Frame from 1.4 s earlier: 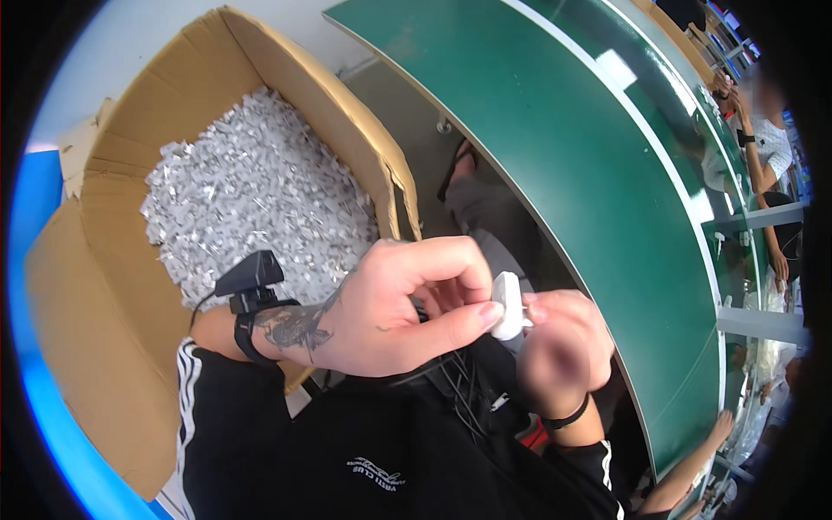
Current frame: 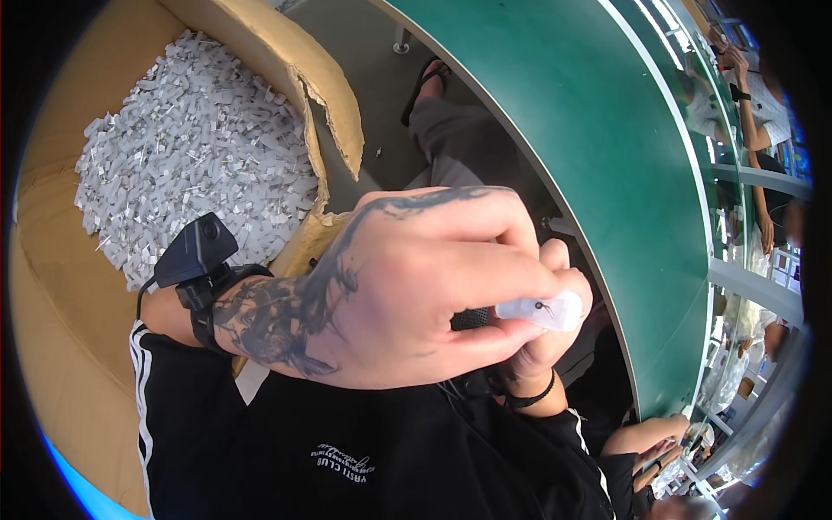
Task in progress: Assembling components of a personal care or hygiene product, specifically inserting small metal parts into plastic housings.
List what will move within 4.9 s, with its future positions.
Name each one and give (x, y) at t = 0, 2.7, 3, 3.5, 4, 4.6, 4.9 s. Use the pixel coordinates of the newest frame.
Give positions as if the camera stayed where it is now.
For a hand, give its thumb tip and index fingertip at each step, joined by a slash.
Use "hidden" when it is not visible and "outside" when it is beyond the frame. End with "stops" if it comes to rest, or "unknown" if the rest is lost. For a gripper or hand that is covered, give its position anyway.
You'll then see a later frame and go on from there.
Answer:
white plastic housing with metal pin: hidden hidden (194, 50) (403, 166) (436, 200) (489, 318) (512, 329)
left hand: (517, 312)/(554, 284) (167, 74)/(167, 77) (168, 50)/(180, 48) (352, 192)/(354, 119) (413, 241)/(438, 171) (462, 320)/(497, 281) (485, 356)/(529, 310)
right hand: (520, 309)/(527, 299) (671, 317)/(682, 296) (457, 279)/(481, 160) (456, 209)/(481, 177) (491, 229)/(522, 218) (534, 314)/(459, 277) (520, 303)/(507, 286)

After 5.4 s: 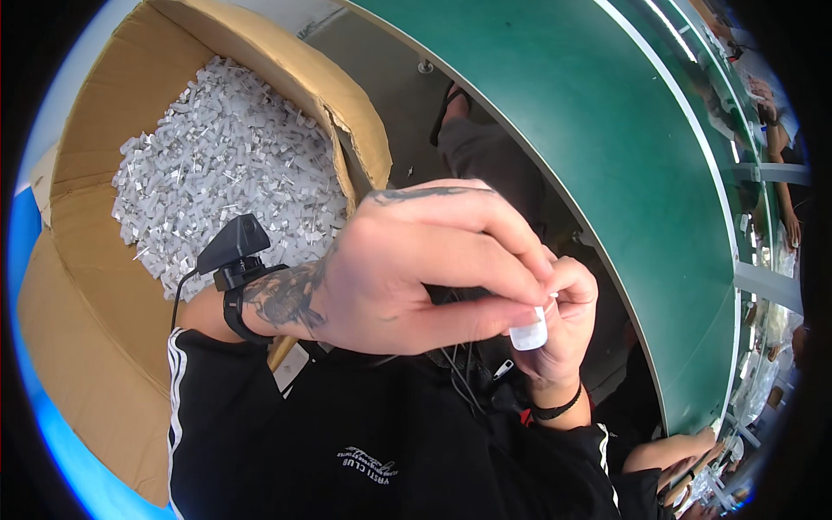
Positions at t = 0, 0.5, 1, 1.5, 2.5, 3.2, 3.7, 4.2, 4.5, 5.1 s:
white plastic housing with metal pin: (528, 330) (543, 322) (552, 347) (550, 355) (641, 206) hidden hidden hidden hidden hidden
white plastic housing with metal pin: hidden hidden hidden hidden hidden hidden hidden (288, 172) (427, 201) (467, 214)
left hand: (504, 329)/(530, 288) (522, 339)/(545, 298) (511, 374)/(541, 323) (504, 359)/(539, 331) outside (199, 119)/(192, 110) (203, 119)/(198, 120) (276, 172)/(284, 141) (389, 220)/(429, 166) (451, 233)/(478, 190)
right hand: (546, 306)/(530, 289) (531, 312)/(533, 298) (525, 328)/(557, 325) (532, 328)/(533, 319) (652, 213)/(645, 202) unknown

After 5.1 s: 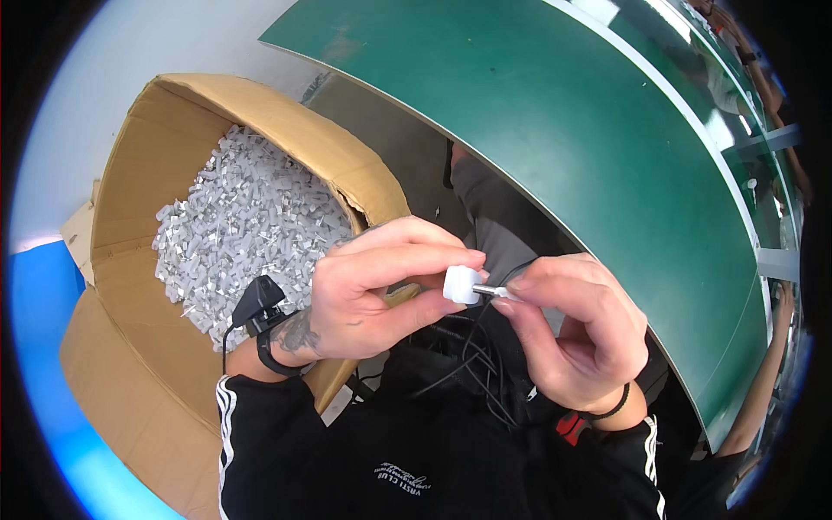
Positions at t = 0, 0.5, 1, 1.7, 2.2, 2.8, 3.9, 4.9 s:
white plastic housing with metal pin: (464, 285) (475, 291) (524, 325) (549, 325) (563, 343) hidden (725, 215) hidden
left hand: (454, 299)/(473, 260) (458, 303)/(485, 268) (490, 328)/(511, 281) (517, 349)/(528, 302) (527, 356)/(547, 321) (533, 352)/(550, 325) (234, 167)/(240, 166) (223, 178)/(222, 174)
right hand: (503, 294)/(528, 284) (516, 322)/(530, 295) (528, 327)/(541, 305) (548, 329)/(552, 311) (543, 348)/(557, 332) (554, 355)/(565, 337) (730, 213)/(725, 207) (606, 304)/(603, 271)

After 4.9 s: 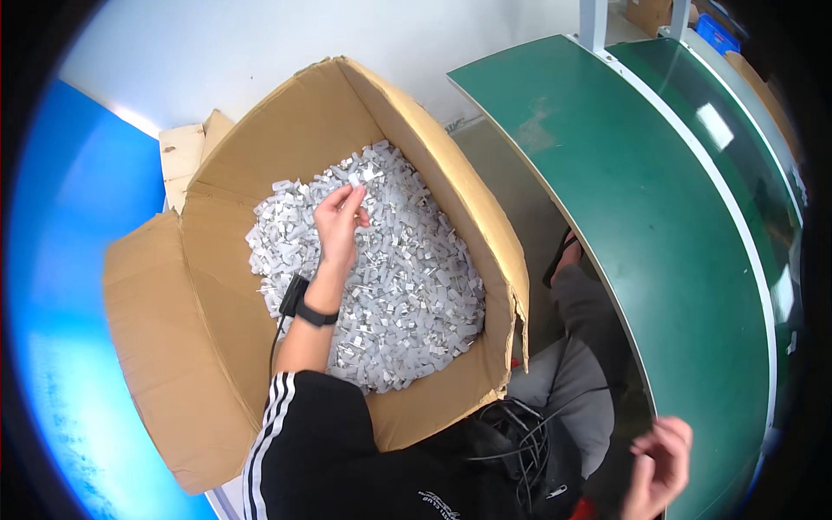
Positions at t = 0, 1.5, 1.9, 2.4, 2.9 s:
white plastic housing with metal pin: (363, 179) (601, 445) (592, 443) (611, 450) (616, 451)
left hand: (365, 193)/(364, 187) (568, 445)/(587, 427) (567, 437)/(583, 427) (551, 436)/(577, 423) (588, 466)/(614, 435)
right hand: (650, 446)/(659, 422) (600, 442)/(608, 441) (589, 448)/(604, 448) (612, 442)/(616, 440) (606, 459)/(617, 447)

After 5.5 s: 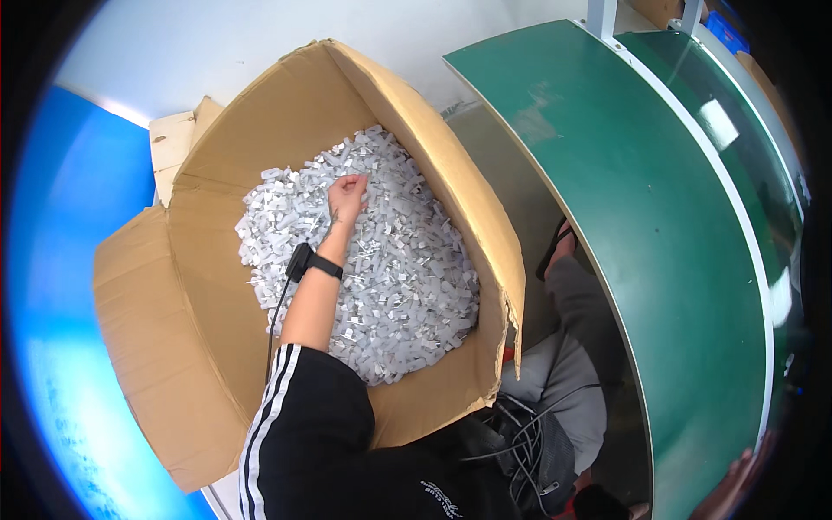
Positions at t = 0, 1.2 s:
left hand: (365, 177)/(364, 180) (519, 401)/(548, 358)

